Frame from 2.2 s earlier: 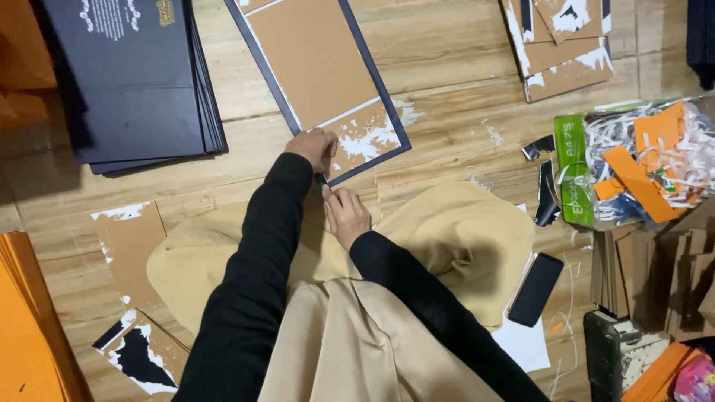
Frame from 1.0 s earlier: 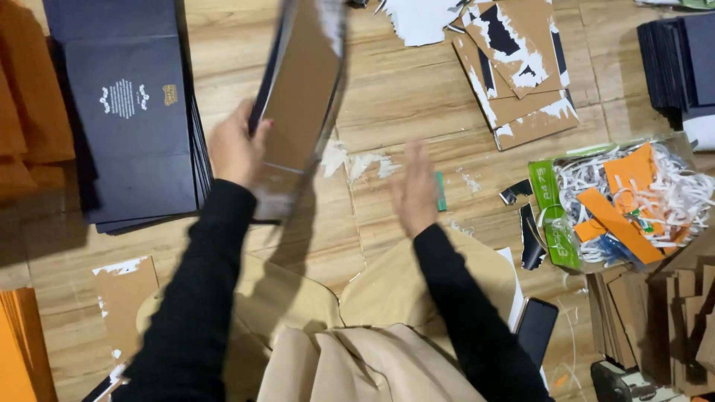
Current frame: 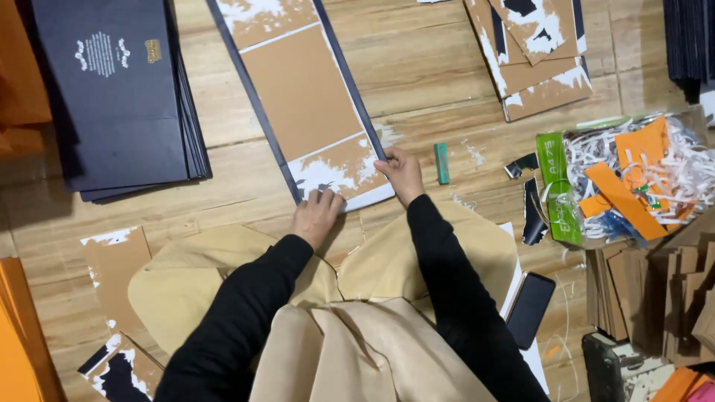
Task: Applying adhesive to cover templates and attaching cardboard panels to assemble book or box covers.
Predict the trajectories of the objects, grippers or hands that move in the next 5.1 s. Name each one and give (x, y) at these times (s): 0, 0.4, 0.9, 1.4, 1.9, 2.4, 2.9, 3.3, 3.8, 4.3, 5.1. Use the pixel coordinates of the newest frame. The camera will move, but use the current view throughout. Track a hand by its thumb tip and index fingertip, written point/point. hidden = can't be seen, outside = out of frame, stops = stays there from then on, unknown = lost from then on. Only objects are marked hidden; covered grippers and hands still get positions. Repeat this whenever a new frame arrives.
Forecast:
small green bar-shaped tool: (441, 163) (434, 161) (360, 194) (354, 193) (349, 193) (409, 166) (358, 185) (341, 59) (347, 75) (416, 189) (418, 201)
left hand: (334, 206)/(335, 200) (335, 201)/(331, 197) (329, 198)/(327, 177) (325, 192)/(328, 177) (323, 162)/(321, 163) (331, 169)/(324, 163) (316, 171)/(315, 150) (317, 171)/(310, 139) (319, 170)/(314, 138) (244, 168)/(224, 162) (321, 163)/(299, 141)
right hand: (372, 162)/(376, 155) (428, 170)/(443, 153) (370, 204)/(366, 193) (306, 228)/(307, 220) (349, 218)/(347, 188) (405, 174)/(418, 160) (358, 193)/(357, 181) (354, 68)/(342, 56) (360, 79)/(359, 78) (405, 200)/(420, 188) (348, 219)/(345, 195)

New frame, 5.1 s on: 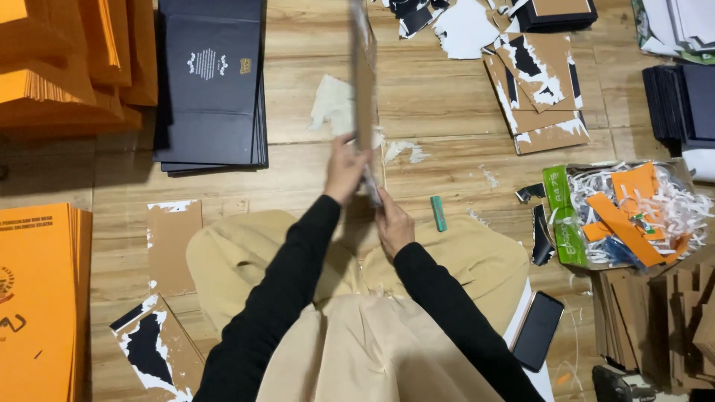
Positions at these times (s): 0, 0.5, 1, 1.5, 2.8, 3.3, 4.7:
navy cover with cardboard panels: (364, 95) (381, 132) (401, 138) (422, 131) (362, 161) (361, 161) (359, 173)
left hand: (371, 149)/(354, 134) (340, 192)/(322, 187) (391, 136)/(384, 65) (382, 114)/(372, 93) (338, 161)/(324, 132) (338, 163)/(324, 132) (310, 198)/(303, 187)
right hand: (380, 212)/(380, 191) (380, 218)/(377, 221) (485, 201)/(480, 188) (580, 81)/(627, 48) (375, 120)/(396, 99) (367, 117)/(390, 99) (379, 222)/(391, 212)

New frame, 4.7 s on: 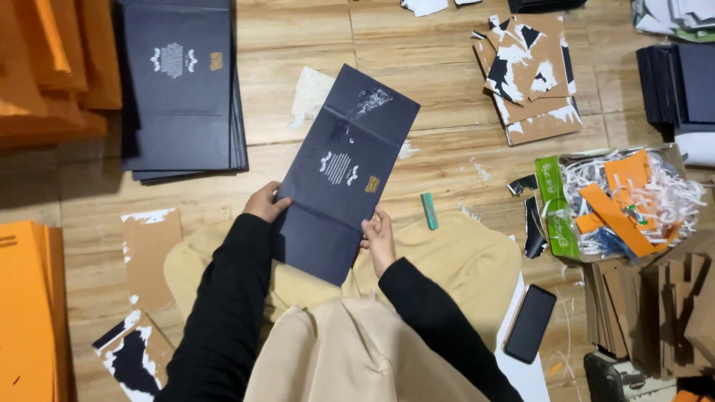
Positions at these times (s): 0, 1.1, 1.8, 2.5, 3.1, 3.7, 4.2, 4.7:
navy cover with cardboard panels: (343, 171) (343, 144) (341, 139) (342, 139) (346, 131) (188, 89) (184, 80) (198, 82)
left hand: (292, 199)/(285, 187) (259, 178)/(250, 176) (249, 182)/(247, 178) (273, 188)/(256, 193) (292, 166)/(284, 161) (176, 164)/(168, 180) (173, 161)/(166, 171) (185, 164)/(155, 182)
right hand: (365, 222)/(378, 210) (385, 187)/(384, 169) (409, 114)/(404, 87) (354, 231)/(363, 198) (352, 242)/(356, 221) (356, 242)/(357, 227) (355, 239)/(355, 225) (356, 236)/(356, 226)

